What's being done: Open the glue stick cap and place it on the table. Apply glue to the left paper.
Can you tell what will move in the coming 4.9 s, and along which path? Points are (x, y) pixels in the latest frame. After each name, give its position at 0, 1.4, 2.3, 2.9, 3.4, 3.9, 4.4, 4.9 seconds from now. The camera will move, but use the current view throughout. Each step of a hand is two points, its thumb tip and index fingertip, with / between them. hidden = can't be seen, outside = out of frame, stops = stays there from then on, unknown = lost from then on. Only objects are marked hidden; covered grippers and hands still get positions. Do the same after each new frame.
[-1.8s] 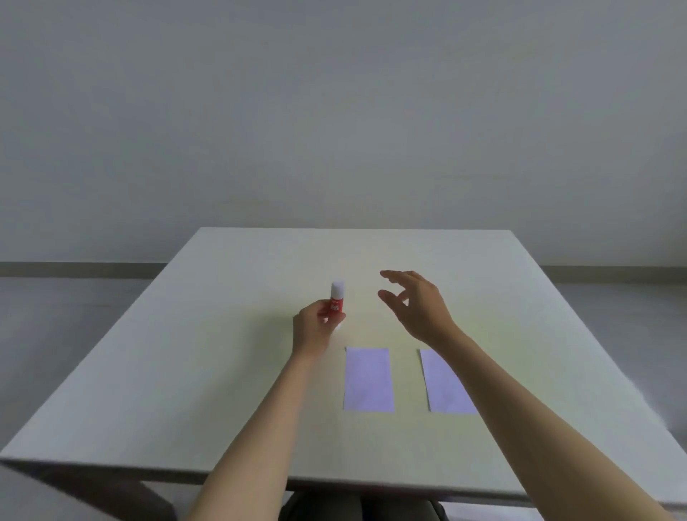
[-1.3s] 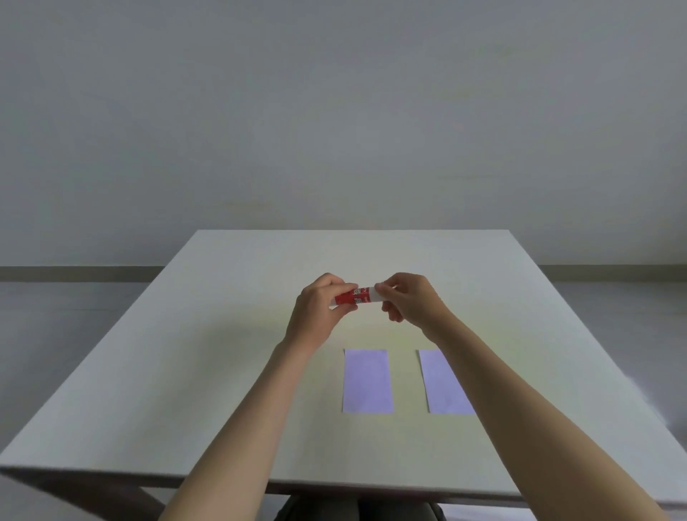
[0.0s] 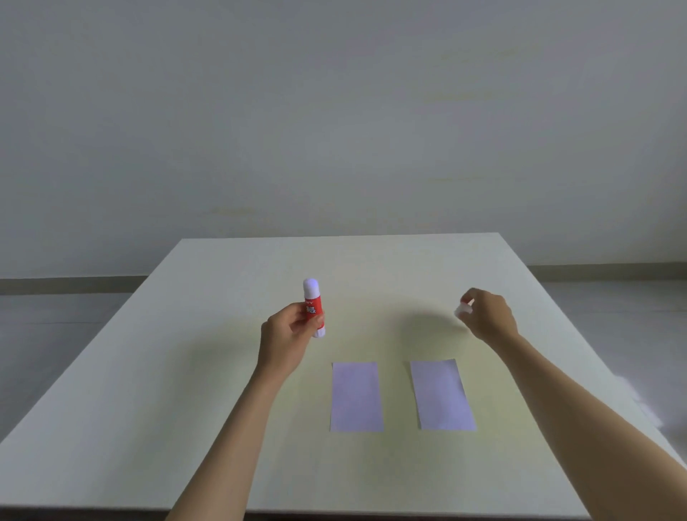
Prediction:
red and white glue stick: (315, 307) (330, 314) (355, 307) (358, 345) (347, 350) (351, 349) (357, 351) (372, 345)
left hand: (318, 316)/(320, 326) (321, 293)/(330, 297) (350, 335)/(353, 305) (340, 420)/(337, 351) (340, 425)/(343, 354) (341, 423)/(350, 356) (338, 421)/(345, 358) (339, 422)/(341, 359)
right hand: (467, 309)/(463, 306) (337, 328)/(335, 330) (362, 317)/(354, 318) (359, 336)/(369, 344) (341, 346)/(352, 348) (349, 354)/(353, 351) (354, 352)/(357, 350) (369, 342)/(373, 345)

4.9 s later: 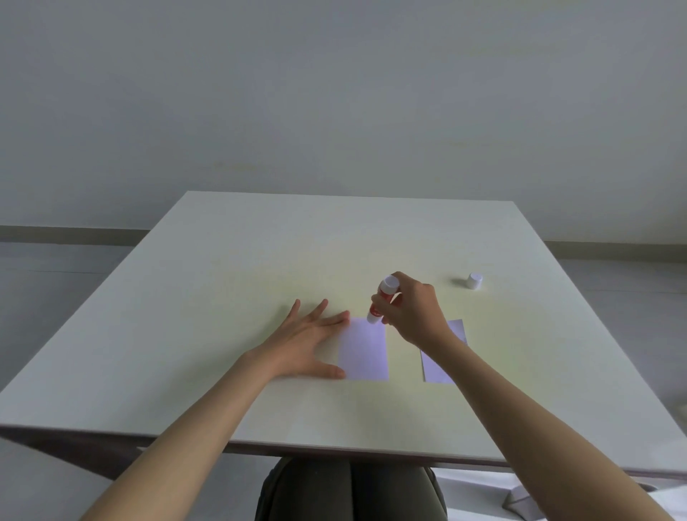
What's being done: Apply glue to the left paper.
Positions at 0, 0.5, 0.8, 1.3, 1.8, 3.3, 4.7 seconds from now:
red and white glue stick: (382, 300) (359, 309) (353, 333) (358, 341) (361, 342) (388, 309) (450, 317)
right hand: (380, 297)/(383, 300) (355, 310)/(359, 310) (348, 332)/(355, 334) (354, 338)/(359, 343) (357, 337)/(363, 343) (385, 305)/(390, 308) (458, 311)/(460, 315)

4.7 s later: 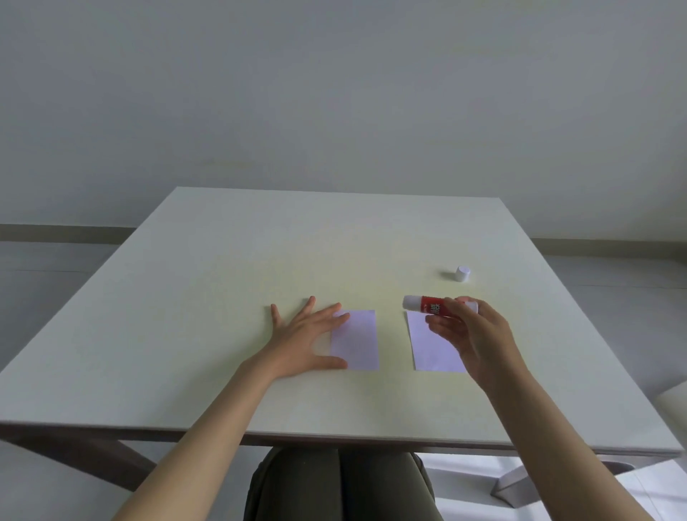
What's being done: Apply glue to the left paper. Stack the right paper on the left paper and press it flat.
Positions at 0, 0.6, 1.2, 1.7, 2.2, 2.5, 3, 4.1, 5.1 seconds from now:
red and white glue stick: (439, 306) (422, 322) (388, 303) (354, 290) (289, 245) (289, 254) (284, 259) stops
light purple paper sheet: (436, 343) (436, 343) (436, 343) (436, 343) (436, 343) (436, 343) (441, 336) (374, 298) (356, 325)
left hand: (347, 361)/(346, 310) (348, 349)/(348, 320) (390, 288)/(385, 289) (359, 280)/(357, 281) (290, 232)/(293, 257) (289, 241)/(292, 267) (283, 252)/(288, 273) (340, 288)/(343, 294) (333, 323)/(331, 330)
right hand: (447, 301)/(448, 304) (423, 321)/(409, 314) (393, 304)/(382, 301) (387, 318)/(385, 316) (458, 319)/(464, 306) (453, 316)/(457, 306) (453, 316)/(452, 318) (398, 273)/(397, 275) (384, 328)/(383, 333)

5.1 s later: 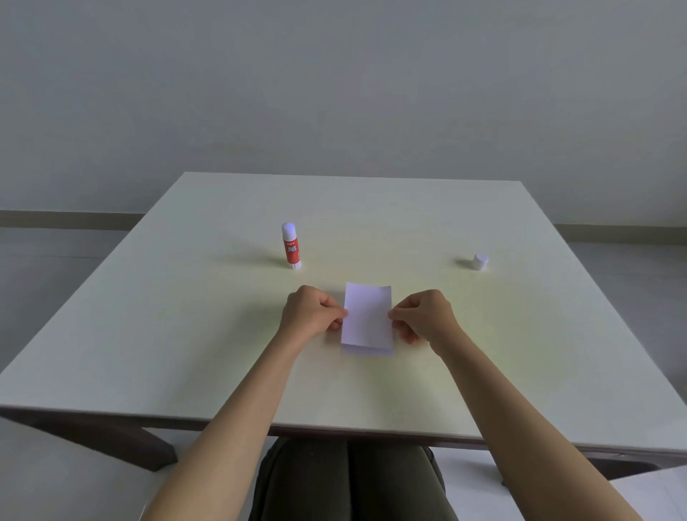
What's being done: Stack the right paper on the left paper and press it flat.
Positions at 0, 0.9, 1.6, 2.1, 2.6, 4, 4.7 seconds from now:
left hand: (344, 312)/(342, 319) (342, 318)/(339, 324) (340, 319)/(338, 319) (354, 337)/(358, 303) (355, 343)/(355, 298) stops
right hand: (396, 318)/(395, 323) (399, 321)/(397, 325) (400, 322)/(399, 325) (401, 322)/(397, 323) (400, 388)/(387, 378) (387, 352)/(379, 352) (387, 362)/(373, 364)

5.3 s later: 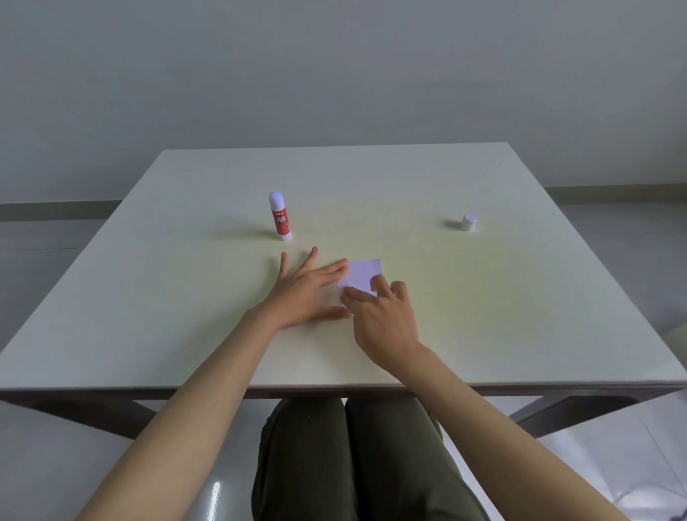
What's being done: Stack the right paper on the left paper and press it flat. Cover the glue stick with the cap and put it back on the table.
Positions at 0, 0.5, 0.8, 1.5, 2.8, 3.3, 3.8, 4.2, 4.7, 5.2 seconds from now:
red and white glue stick: (280, 217) (280, 217) (280, 217) (280, 217) (334, 209) (337, 219) stops
small white glue cap: (468, 222) (468, 222) (468, 222) (468, 222) (376, 193) (368, 194) (359, 212) (363, 216) (364, 215) (359, 202)
left hand: (352, 309)/(348, 262) (350, 310)/(347, 262) (350, 310)/(347, 262) (351, 312)/(347, 255) (345, 211)/(337, 193) (349, 221)/(339, 192) (342, 224)/(341, 193) (347, 225)/(345, 198) (347, 228)/(347, 199) (350, 229)/(343, 214)
right hand: (373, 317)/(352, 309) (401, 309)/(381, 293) (396, 282)/(376, 261) (393, 273)/(371, 261) (377, 199)/(379, 193) (368, 203)/(372, 192) (358, 213)/(372, 207) (351, 209)/(368, 205) (355, 213)/(375, 216) (378, 191)/(385, 228)

